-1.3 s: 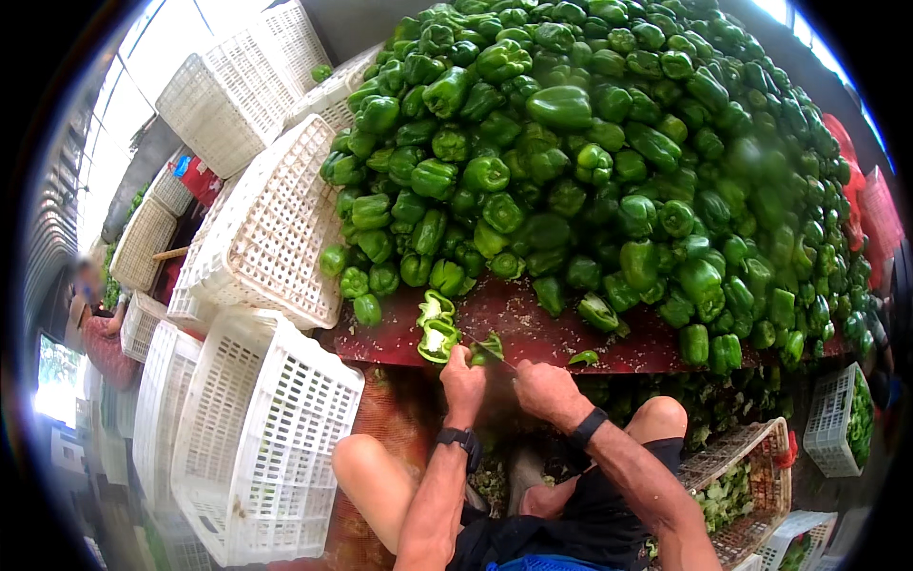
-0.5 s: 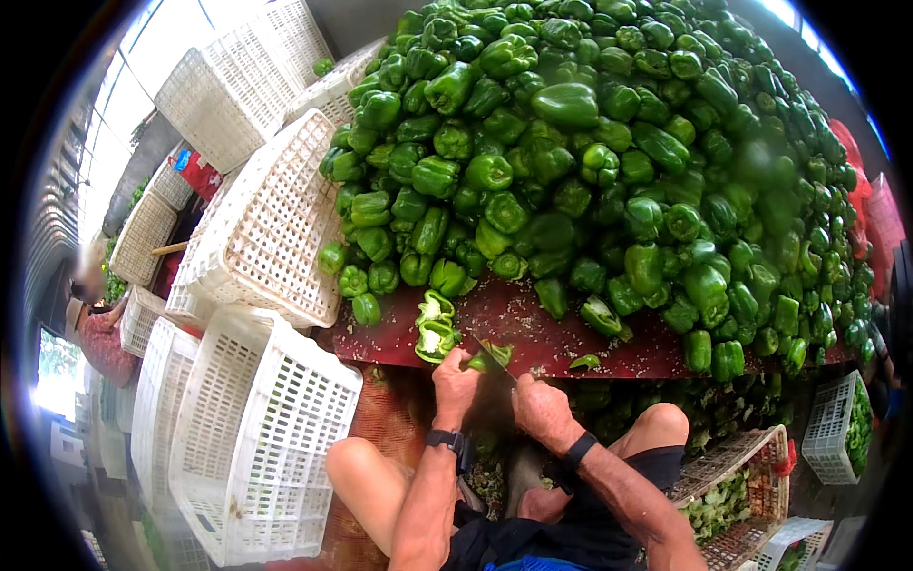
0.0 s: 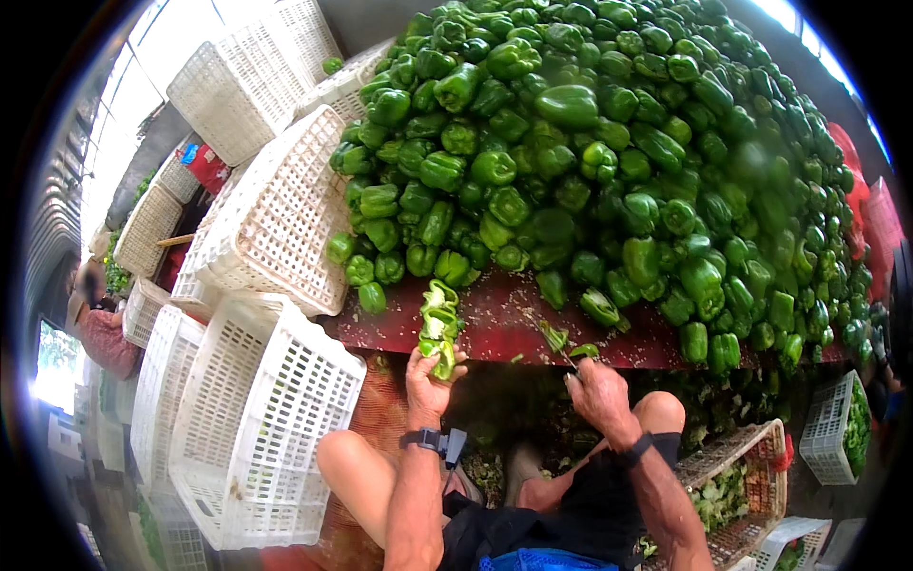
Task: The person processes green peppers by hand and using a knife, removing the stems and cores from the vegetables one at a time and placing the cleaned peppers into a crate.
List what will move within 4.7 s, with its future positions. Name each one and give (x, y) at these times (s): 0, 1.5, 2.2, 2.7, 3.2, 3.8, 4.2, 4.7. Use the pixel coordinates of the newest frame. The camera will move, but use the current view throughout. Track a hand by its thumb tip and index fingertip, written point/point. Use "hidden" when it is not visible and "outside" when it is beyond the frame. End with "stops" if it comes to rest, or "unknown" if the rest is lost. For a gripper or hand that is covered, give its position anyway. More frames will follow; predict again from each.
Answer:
cleaver with wooden handle: (565, 360) (537, 323) stops
small green pepper piece: (439, 360) (468, 380) (212, 374) hidden hidden hidden hidden hidden
green pepper half: (437, 325) (437, 325) (437, 325) (437, 327) (454, 360) (486, 421) (489, 411) (484, 417)
green pepper scraps: (553, 337) (621, 346) stops
left hand: (434, 356)/(436, 341) (463, 373)/(465, 364) (211, 380)/(199, 360) (433, 334)/(434, 311) (451, 354)/(433, 352) (472, 396)/(485, 396) (491, 407)/(486, 404) (486, 411)/(480, 409)
right hand: (569, 379)/(584, 378) (486, 395)/(495, 381) (531, 432)/(533, 429) (525, 431)/(531, 429) (487, 408)/(486, 406) (486, 435)/(498, 413) (496, 432)/(507, 420) (483, 440)/(491, 422)

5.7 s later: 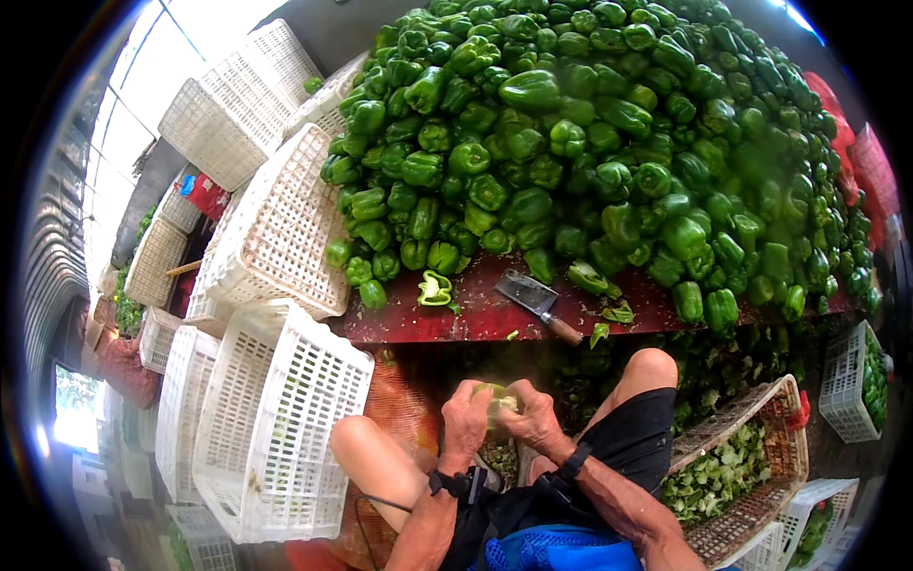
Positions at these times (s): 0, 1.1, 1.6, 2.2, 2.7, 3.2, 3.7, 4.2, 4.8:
green pepper half: (498, 404) (546, 428) (489, 405) (214, 408) hidden hidden hidden hidden hidden
green pepper half: (435, 288) (435, 288) (435, 288) (438, 292) (448, 325) (485, 365) (495, 396) (497, 391) (499, 381)
left hand: (485, 389)/(486, 389) (538, 418)/(551, 399) (459, 382)/(503, 372) (227, 405)/(198, 397) (417, 382)/(408, 368) (470, 368)/(474, 355) (487, 377)/(491, 377) (486, 379)/(490, 374) (493, 381)/(487, 367)
right hand: (502, 406)/(509, 396) (556, 412)/(541, 409) (494, 435)/(483, 394) (466, 288)/(472, 288) (473, 320)/(476, 320) (504, 376)/(508, 362) (502, 388)/(497, 377) (508, 362)/(500, 342) (628, 387)/(630, 386)

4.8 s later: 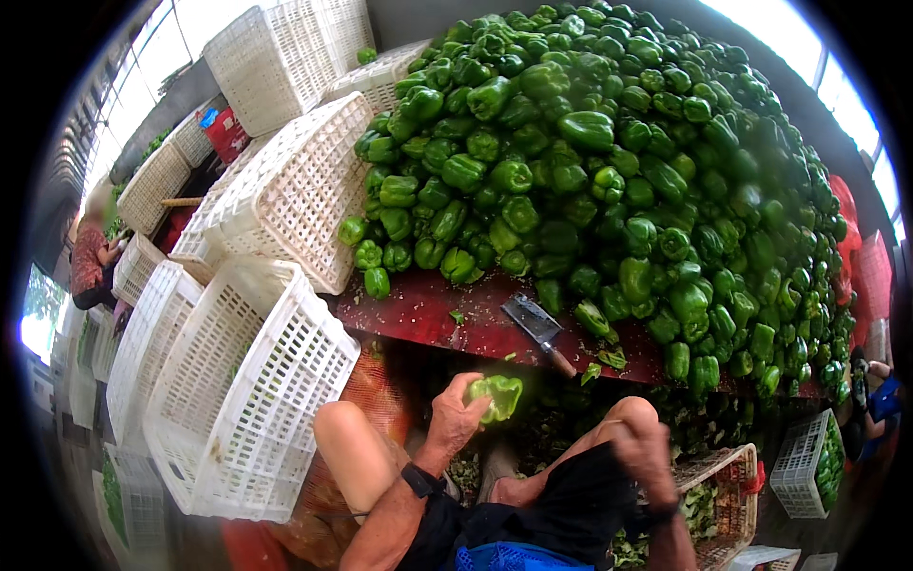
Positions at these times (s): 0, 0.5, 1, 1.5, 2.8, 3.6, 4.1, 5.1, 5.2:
green pepper half: (495, 397) (492, 410) (505, 444) (506, 408) (197, 358) hidden hidden hidden hidden
green pepper half: (593, 320) (593, 320) (593, 320) (593, 320) hidden (594, 317) (494, 412) (490, 419) (491, 426)
left hand: (488, 396)/(483, 381) (490, 399)/(490, 386) (499, 427)/(511, 413) (497, 396)/(500, 384) (188, 369)/(177, 352) (491, 440)/(496, 425) (490, 403)/(491, 385) (499, 415)/(499, 396) (501, 428)/(502, 401)
right hand: (614, 427)/(615, 427) (503, 420)/(506, 424) (527, 473)/(533, 483) (656, 452)/(656, 450) (636, 378)/(637, 379) (589, 337)/(599, 329) (497, 442)/(502, 433) (496, 423)/(507, 410) (496, 426)/(505, 410)

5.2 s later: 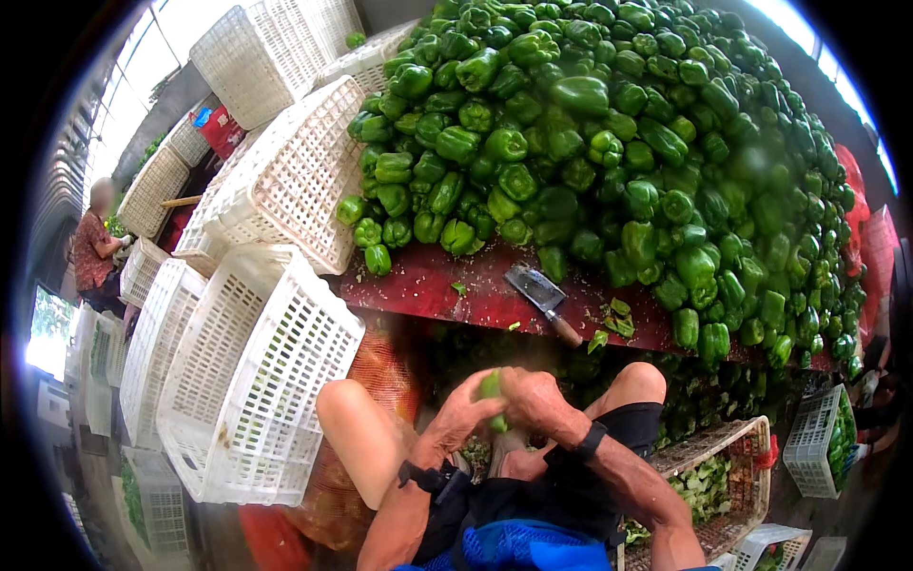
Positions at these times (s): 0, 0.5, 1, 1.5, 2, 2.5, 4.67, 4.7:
green pepper half: (494, 397) (494, 416) (509, 414) (532, 391) (512, 397) (504, 394) hidden hidden
left hand: (504, 399)/(505, 372) (496, 423)/(509, 392) (493, 419)/(514, 383) (522, 404)/(531, 372) (496, 383)/(508, 369) (493, 373)/(507, 355) (493, 428)/(499, 404) (493, 428)/(498, 405)
right hand: (500, 397)/(508, 381) (502, 409)/(514, 402) (600, 410)/(589, 408) (528, 414)/(535, 414) (513, 414)/(524, 415) (524, 397)/(515, 396) (612, 347)/(611, 332) (612, 347)/(612, 335)

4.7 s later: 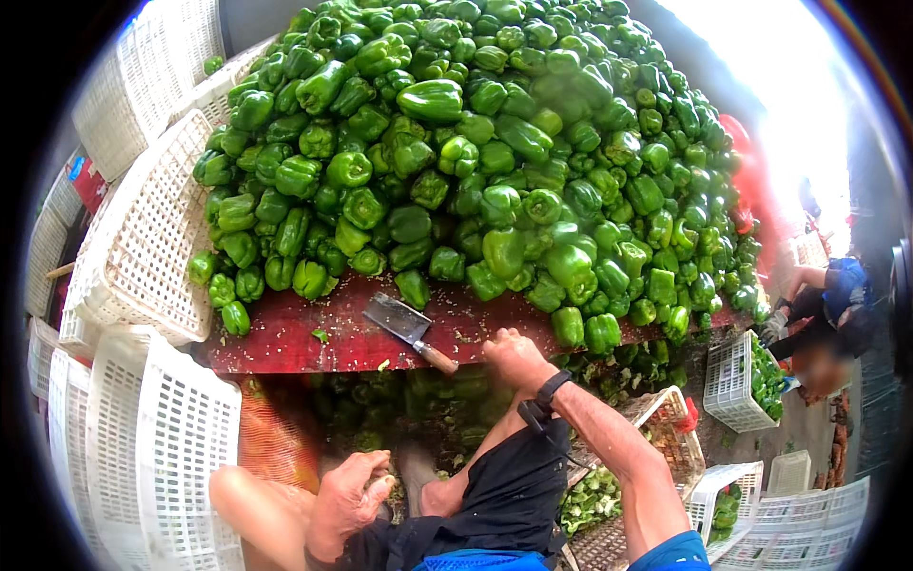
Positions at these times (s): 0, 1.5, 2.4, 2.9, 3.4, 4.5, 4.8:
cleaver with wooden handle: (402, 324) (402, 324) (399, 327) (398, 355) (383, 346) (482, 315) (483, 323)
large green bell pepper: (504, 251) (485, 285) (361, 353) (368, 354) (355, 347) (314, 319) (313, 328)
green bell pepper: (484, 281) (460, 308) (448, 314) stops
left hand: (389, 483)/(387, 459) (393, 422)/(392, 406) (351, 351)/(335, 342) (362, 346)/(343, 342) (364, 348)/(344, 343) (344, 330)/(328, 313) (439, 319)/(429, 301)
right hand: (494, 360)/(491, 348) (498, 286)/(499, 277) (424, 364)/(432, 354) (422, 402)/(429, 396) (405, 390)/(420, 392) (480, 361)/(491, 369) (485, 366)/(493, 373)

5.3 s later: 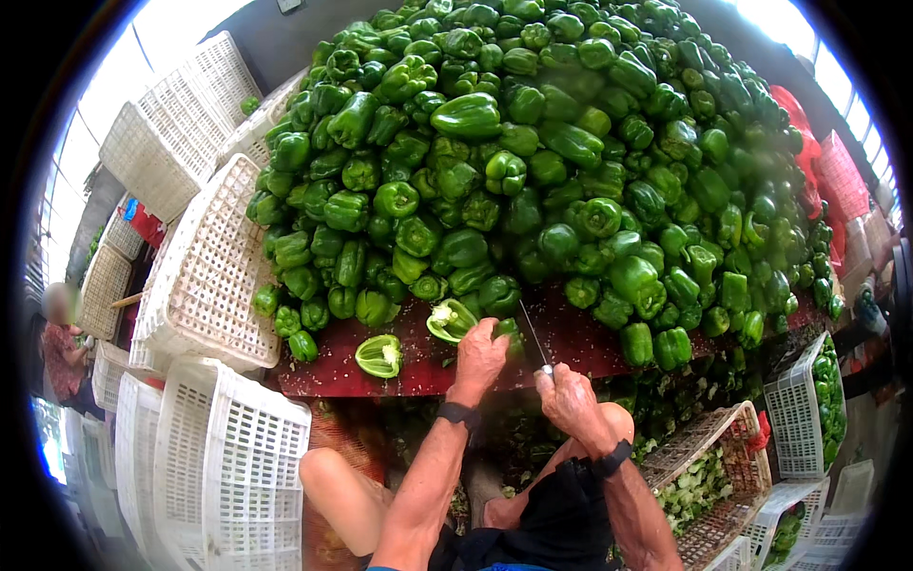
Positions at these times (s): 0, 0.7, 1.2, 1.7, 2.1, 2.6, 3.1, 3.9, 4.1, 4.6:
cleaver with wooden handle: (534, 338) (522, 352) (556, 342) (541, 340) (560, 325) (540, 308) (526, 326) (628, 372) (581, 361) (590, 352)
dark green bell pepper: (499, 295) (499, 295) (499, 295) (498, 292) (521, 301) (517, 310) (495, 303) (487, 306) stops
green bell pepper: (636, 343) (636, 343) (636, 343) (636, 343) (636, 343) (636, 343) (636, 343) (597, 342) (552, 325) (547, 337)
left hand: (505, 335)/(496, 321) (496, 345)/(483, 325) (483, 352)/(471, 330) (491, 301)/(487, 278) (514, 305)/(503, 294) (513, 307)/(506, 296) (481, 302)/(478, 287) (596, 359)/(584, 339) (549, 345)/(530, 322) (536, 335)/(530, 329)
right hand: (540, 380)/(548, 381) (529, 384)/(541, 393) (550, 382)/(558, 387) (543, 379)/(554, 387) (566, 368)/(572, 371) (545, 344)/(551, 348) (535, 364)/(551, 367) (633, 413)/(644, 416) (593, 399)/(609, 398) (588, 395)/(596, 406)

